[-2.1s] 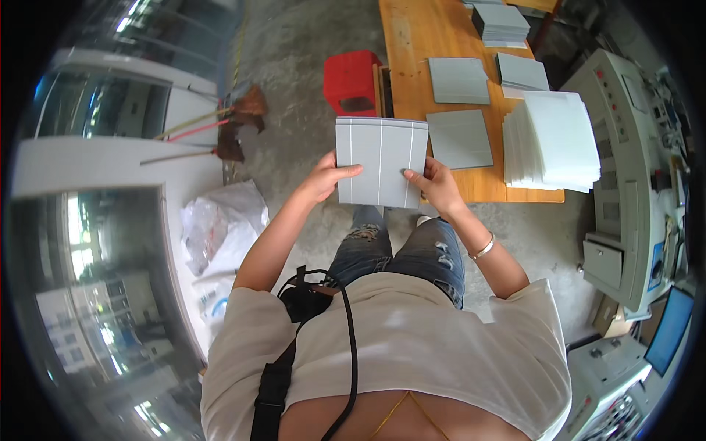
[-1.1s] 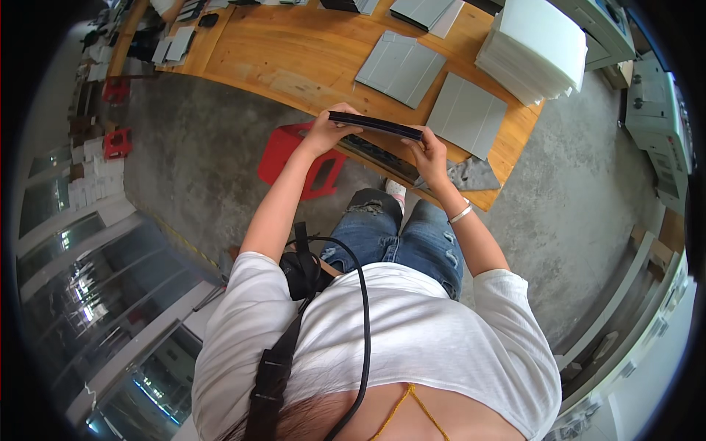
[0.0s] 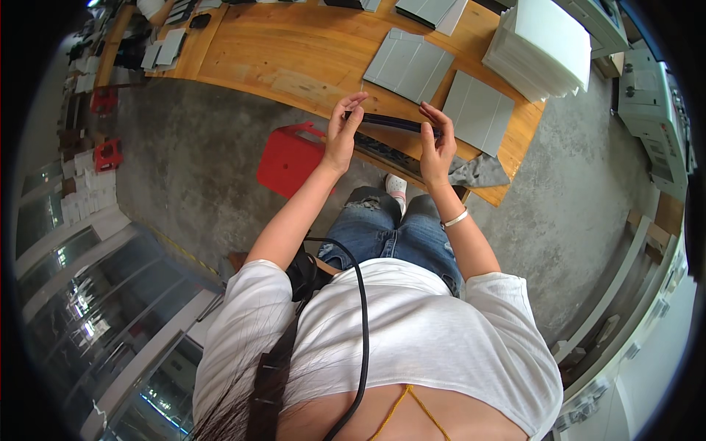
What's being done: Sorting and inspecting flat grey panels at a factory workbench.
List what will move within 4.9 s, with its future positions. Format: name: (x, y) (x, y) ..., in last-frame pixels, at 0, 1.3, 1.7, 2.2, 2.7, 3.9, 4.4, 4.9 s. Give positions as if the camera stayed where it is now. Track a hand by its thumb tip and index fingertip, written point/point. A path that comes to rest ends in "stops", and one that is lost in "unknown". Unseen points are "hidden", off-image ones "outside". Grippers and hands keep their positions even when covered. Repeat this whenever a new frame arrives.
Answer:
stack of grey panels: (392, 122) (388, 124) (391, 124) (391, 126) (391, 125) (463, 141) (488, 177) (534, 237)
left hand: (358, 108)/(363, 95) (351, 107)/(359, 88) (382, 139)/(370, 97) (374, 137)/(367, 98) (372, 130)/(368, 104) (438, 123)/(456, 128) (499, 197)/(488, 176) (515, 24)/(479, 8)
right hand: (426, 123)/(428, 109) (431, 119)/(424, 109) (425, 127)/(426, 116) (410, 146)/(436, 111) (416, 137)/(430, 118) (477, 146)/(452, 134) (486, 157)/(462, 142) (544, 222)/(533, 203)

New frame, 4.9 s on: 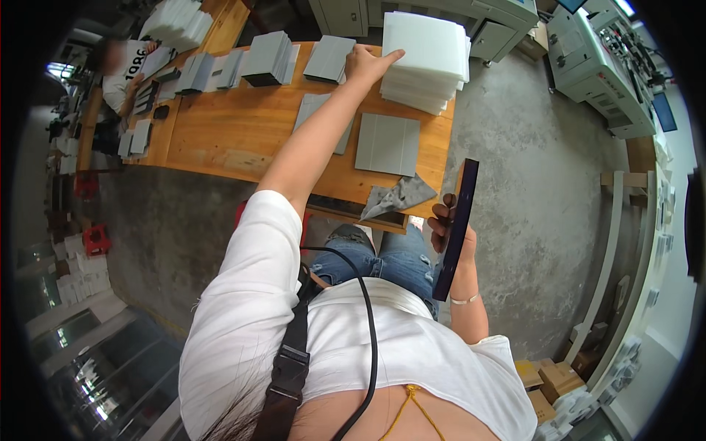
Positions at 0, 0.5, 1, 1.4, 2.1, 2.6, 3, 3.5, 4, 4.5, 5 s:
stack of grey panels: (458, 229) (490, 200) (460, 187) (402, 163) (335, 126) (328, 123) stops
translucent white plastic sheet: (425, 43) (354, 24) (319, 114) (327, 122) (316, 118) hidden hidden hidden hidden hidden hidden
left hand: (395, 51)/(366, 50) (312, 37)/(311, 36) (290, 133)/(290, 133) (301, 135)/(298, 137) (300, 125)/(303, 124) (302, 121)/(301, 119) stops
right hand: (461, 212)/(447, 199) (489, 197)/(476, 183) (471, 179)/(457, 175) (422, 168)/(414, 158) (356, 123)/(364, 121) (344, 116)/(355, 113) (345, 116)/(360, 116) (353, 116)/(366, 118) (349, 118)/(363, 116) (354, 118)/(368, 113) (354, 119)/(372, 110)

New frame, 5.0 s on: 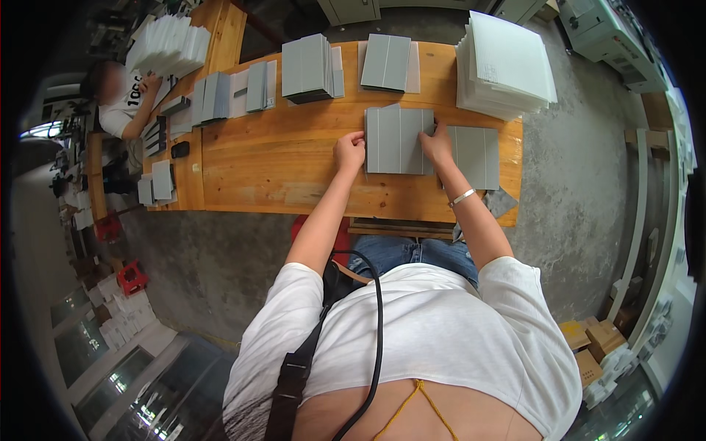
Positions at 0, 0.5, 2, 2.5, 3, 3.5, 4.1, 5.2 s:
left hand: (362, 140)/(362, 134) (361, 140)/(361, 134) (550, 240)/(546, 229) (549, 143)/(543, 138) (551, 33)/(545, 32) (537, 3)/(530, 5) outside outside
right hand: (422, 132)/(436, 118) (421, 129)/(432, 125) (594, 233)/(593, 228) (584, 149)/(580, 142) (572, 11)/(565, 8) outside outside outside

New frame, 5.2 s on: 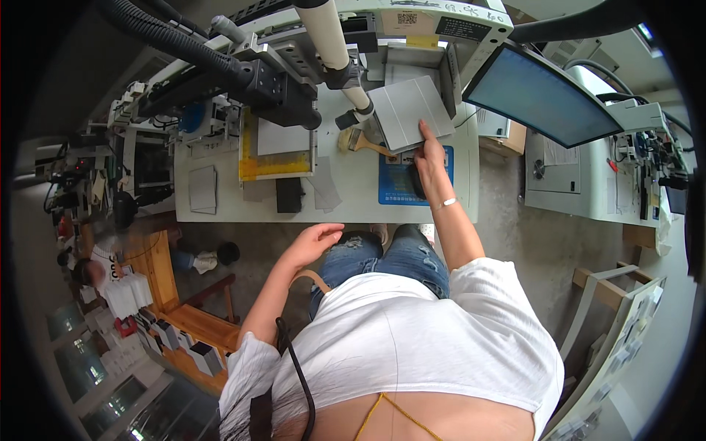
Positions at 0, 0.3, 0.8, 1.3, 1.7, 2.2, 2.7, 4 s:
stack of grey panels: (410, 112) (453, 170) (492, 227) (529, 232) (548, 227) (552, 237) (525, 240) (489, 244)
translucent white plastic sheet: hidden hidden hidden hidden (505, 176) (506, 194) (447, 160) (414, 86)
left hand: (339, 236)/(343, 227) (367, 188)/(375, 189) (447, 182)/(460, 197) (495, 186)/(500, 198) (515, 179)/(516, 188) (513, 196)/(509, 195) (431, 130)/(431, 128) (405, 115)/(390, 87)
right hand: (423, 122)/(424, 123) (471, 174)/(468, 174) (504, 225)/(496, 217) (539, 225)/(527, 215) (556, 221)/(543, 211) (556, 234)/(545, 221) (539, 249)/(531, 237) (501, 265)/(498, 255)

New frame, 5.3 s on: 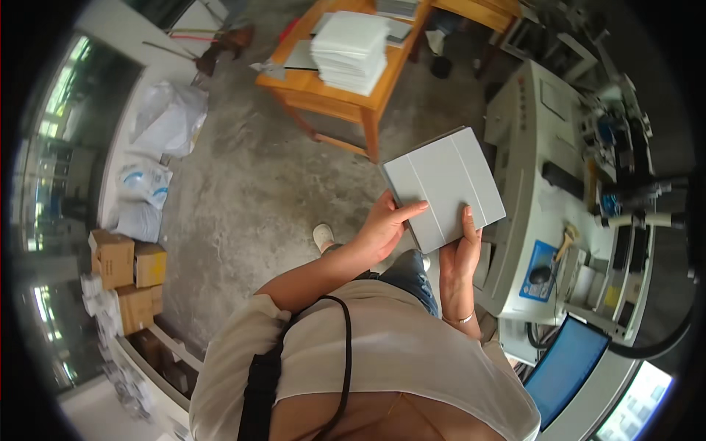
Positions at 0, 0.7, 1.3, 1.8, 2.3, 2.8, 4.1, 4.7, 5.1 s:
stack of grey panels: (443, 189) (186, 123) (192, 55) (245, 18) (304, 5) outside outside outside outside
left hand: (425, 204)/(423, 188) (176, 136)/(184, 135) (181, 54)/(190, 53) (234, 9)/(242, 16) (264, 22)/(270, 22) outside outside outside outside
right hand: (471, 210)/(471, 196) (211, 100)/(204, 110) (198, 45)/(206, 51) (247, 16)/(252, 22) (306, 4)/(312, 12) outside/(338, 7) outside outside outside

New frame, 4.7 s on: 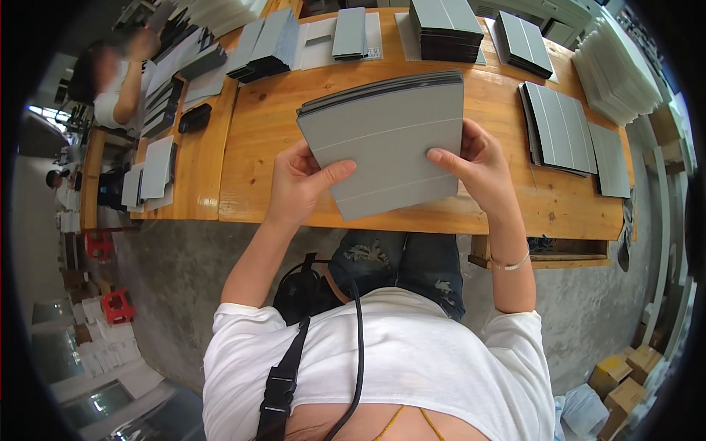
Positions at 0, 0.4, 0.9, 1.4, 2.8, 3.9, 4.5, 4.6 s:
stack of grey panels: (386, 143) (392, 179) (401, 144) (403, 169) (412, 173) (422, 181) (421, 181) (417, 178)
left hand: (350, 165)/(346, 141) (353, 175)/(361, 164) (383, 176)/(384, 168) (340, 139)/(387, 159) (374, 157)/(393, 167) (379, 170)/(402, 161) (393, 164)/(408, 144) (393, 158)/(405, 140)
right hand: (430, 152)/(435, 121) (436, 157)/(434, 147) (457, 160)/(442, 151) (451, 188)/(445, 171) (463, 195)/(471, 180) (475, 203)/(479, 190) (477, 199)/(463, 186) (473, 194)/(457, 183)

